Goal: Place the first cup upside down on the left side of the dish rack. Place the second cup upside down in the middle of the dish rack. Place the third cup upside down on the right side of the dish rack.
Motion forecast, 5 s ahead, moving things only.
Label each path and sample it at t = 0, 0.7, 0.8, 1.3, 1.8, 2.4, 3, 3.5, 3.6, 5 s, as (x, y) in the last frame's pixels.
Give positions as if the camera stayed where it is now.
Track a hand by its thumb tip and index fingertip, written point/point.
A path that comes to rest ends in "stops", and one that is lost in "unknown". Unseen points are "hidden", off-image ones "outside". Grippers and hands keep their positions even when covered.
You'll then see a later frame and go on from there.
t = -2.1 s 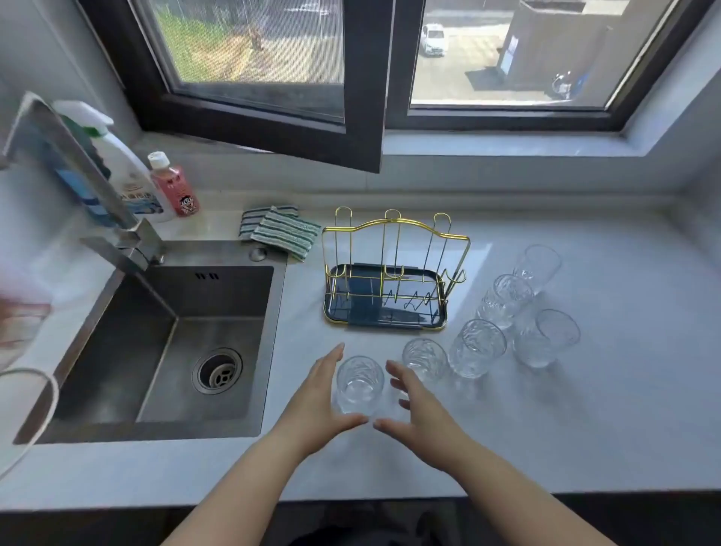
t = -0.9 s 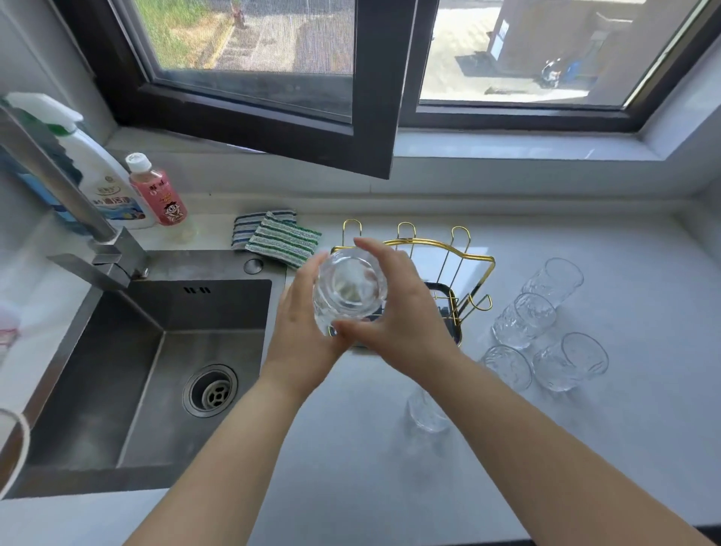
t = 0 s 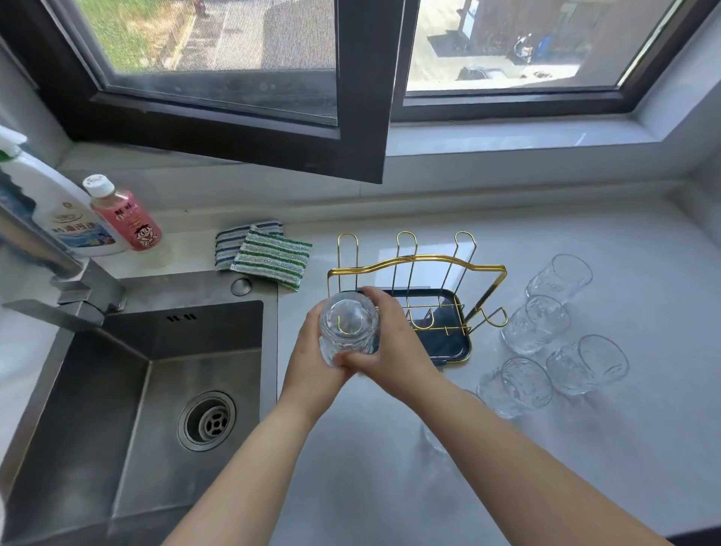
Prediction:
clear textured glass cup: (435, 437) (435, 437) (435, 437) (483, 432) (480, 315) (418, 318) (429, 322) stops
clear textured glass cup: (515, 387) (515, 387) (515, 387) (515, 387) (515, 387) (515, 387) (515, 387) (515, 387) (525, 383) (495, 311)
left hand: (368, 357)/(343, 303) (451, 473)/(417, 395) (477, 472)/(441, 390) (518, 460)/(474, 408) (479, 364)/(430, 300) (406, 345)/(382, 305) (435, 355)/(389, 302) (548, 409)/(498, 340) (548, 407)/(502, 340) (515, 332)/(480, 267)
right hand: (333, 358)/(361, 288) (484, 475)/(500, 406) (477, 471)/(488, 400) (518, 447)/(497, 389) (475, 360)/(479, 272) (409, 350)/(415, 280) (461, 372)/(469, 299) (525, 420)/(534, 361) (523, 415)/(526, 361) (492, 347)/(502, 283)

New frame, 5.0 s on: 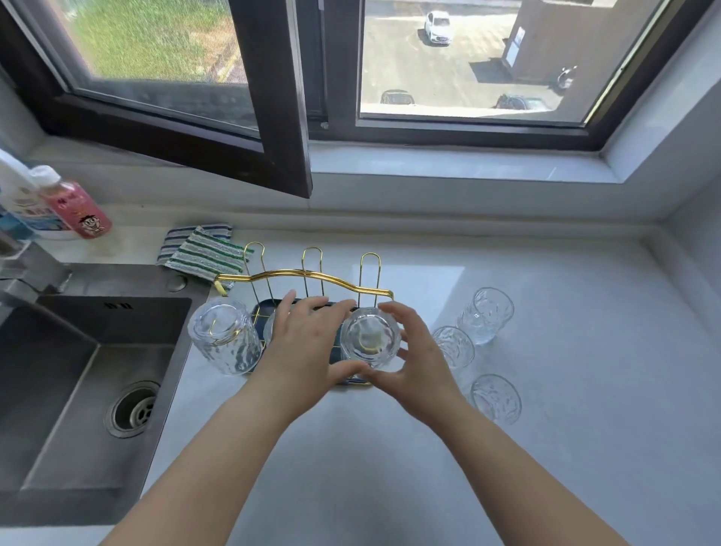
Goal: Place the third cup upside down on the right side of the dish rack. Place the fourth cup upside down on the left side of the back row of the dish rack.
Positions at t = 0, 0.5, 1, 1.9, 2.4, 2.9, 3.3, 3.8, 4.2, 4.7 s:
clear textured glass cup: (370, 337) (367, 341) (365, 350) stops
clear textured glass cup: (493, 401) (493, 401) (493, 401) (514, 402) (457, 256) (380, 242) (372, 262) (371, 266) (373, 277) (373, 277)
left hand: (374, 359)/(354, 290) (370, 358)/(355, 298) (485, 436)/(475, 364) (536, 440)/(505, 377) (443, 311)/(421, 216) (374, 261)/(372, 214) (368, 278)/(362, 237) (369, 279)/(362, 234) (466, 306)/(460, 250) (459, 374)/(427, 316)
right hand: (351, 372)/(375, 309) (350, 373)/(375, 313) (489, 418)/(534, 373) (528, 443)/(528, 381) (445, 282)/(476, 207) (368, 272)/(380, 205) (358, 290)/(371, 227) (359, 294)/(373, 233) (450, 318)/(464, 273) (433, 381)/(450, 330)

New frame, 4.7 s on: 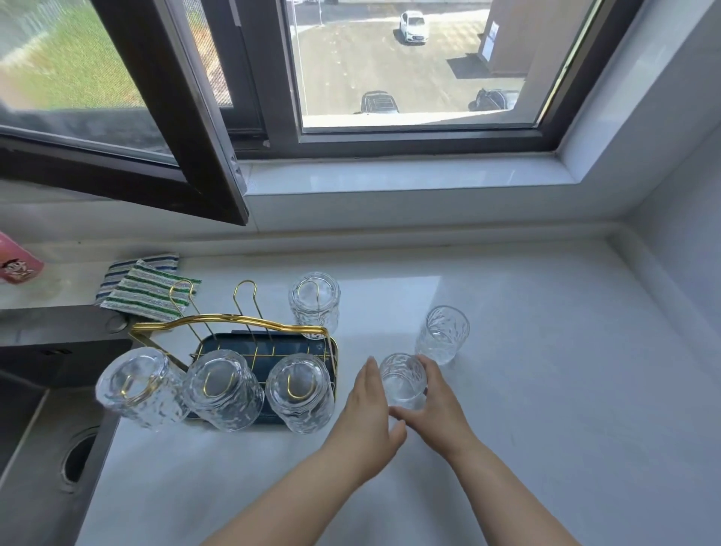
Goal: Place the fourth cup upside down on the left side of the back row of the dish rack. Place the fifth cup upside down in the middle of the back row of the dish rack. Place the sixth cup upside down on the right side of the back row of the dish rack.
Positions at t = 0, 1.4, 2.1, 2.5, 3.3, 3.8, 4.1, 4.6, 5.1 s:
clear textured glass cup: (402, 382) (317, 331) (232, 266) (242, 293) (247, 304) stops
clear textured glass cup: (443, 334) (443, 334) (443, 334) (443, 334) (443, 334) (447, 331) (447, 330) (328, 314) (119, 246)
left hand: (406, 409)/(372, 346) (312, 394)/(274, 310) (236, 296)/(231, 240) (237, 315)/(237, 275) (415, 332)/(391, 265) (456, 352)/(426, 302) (460, 349)/(433, 297) (325, 361)/(295, 291) (139, 283)/(109, 214)
right hand: (386, 415)/(401, 358) (339, 335)/(333, 291) (223, 297)/(220, 235) (241, 323)/(233, 267) (433, 337)/(464, 294) (428, 357)/(443, 318) (432, 361)/(447, 315) (355, 338)/(357, 271) (112, 288)/(113, 205)

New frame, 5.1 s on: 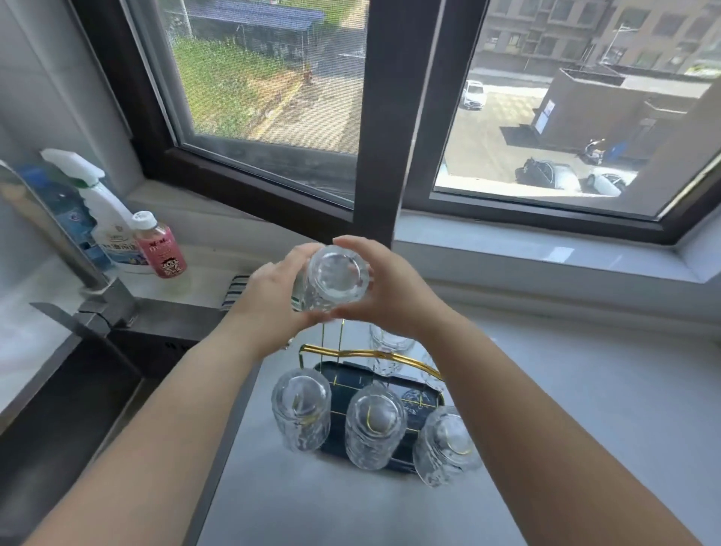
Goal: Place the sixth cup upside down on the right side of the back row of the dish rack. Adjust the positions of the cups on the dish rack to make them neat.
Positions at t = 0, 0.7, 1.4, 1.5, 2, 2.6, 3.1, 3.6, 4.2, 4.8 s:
clear textured glass cup: (333, 279) (335, 323) stops
left hand: (339, 314)/(327, 250) (333, 352)/(327, 297) (324, 351)/(325, 298) (313, 346)/(317, 299) (306, 460)/(289, 369) (319, 440)/(303, 380) (319, 440)/(307, 379) (311, 450)/(296, 356) (373, 433)/(373, 365) (378, 437)/(381, 368)
right hand: (324, 316)/(332, 243) (335, 352)/(335, 297) (337, 351)/(340, 289) (342, 340)/(348, 281) (320, 458)/(323, 411) (288, 432)/(317, 364) (290, 434)/(319, 366) (357, 455)/(371, 366) (363, 445)/(386, 363) (367, 450)/(390, 365)

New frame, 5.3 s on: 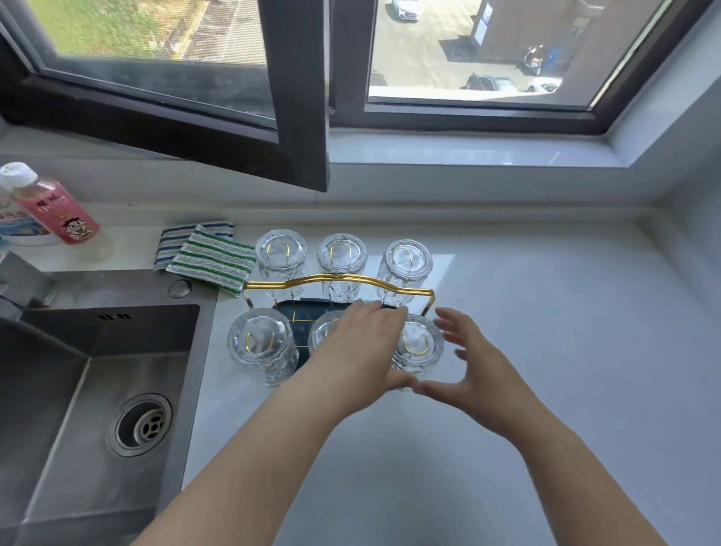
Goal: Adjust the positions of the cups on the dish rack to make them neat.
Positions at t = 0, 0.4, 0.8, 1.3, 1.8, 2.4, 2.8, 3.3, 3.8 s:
left hand: (428, 365)/(414, 293) (423, 360)/(415, 293) (422, 360)/(416, 293) (401, 256)/(397, 220) (397, 279)/(397, 232) (392, 278)/(393, 232) (365, 264)/(366, 207) (336, 279)/(333, 230) (333, 277)/(331, 232)
right hand: (407, 392)/(428, 309) (405, 380)/(432, 306) (405, 381)/(430, 311) (433, 283)/(441, 242) (397, 292)/(408, 227) (393, 292)/(404, 228) (403, 283)/(408, 223) (345, 281)/(341, 227) (337, 280)/(336, 232)

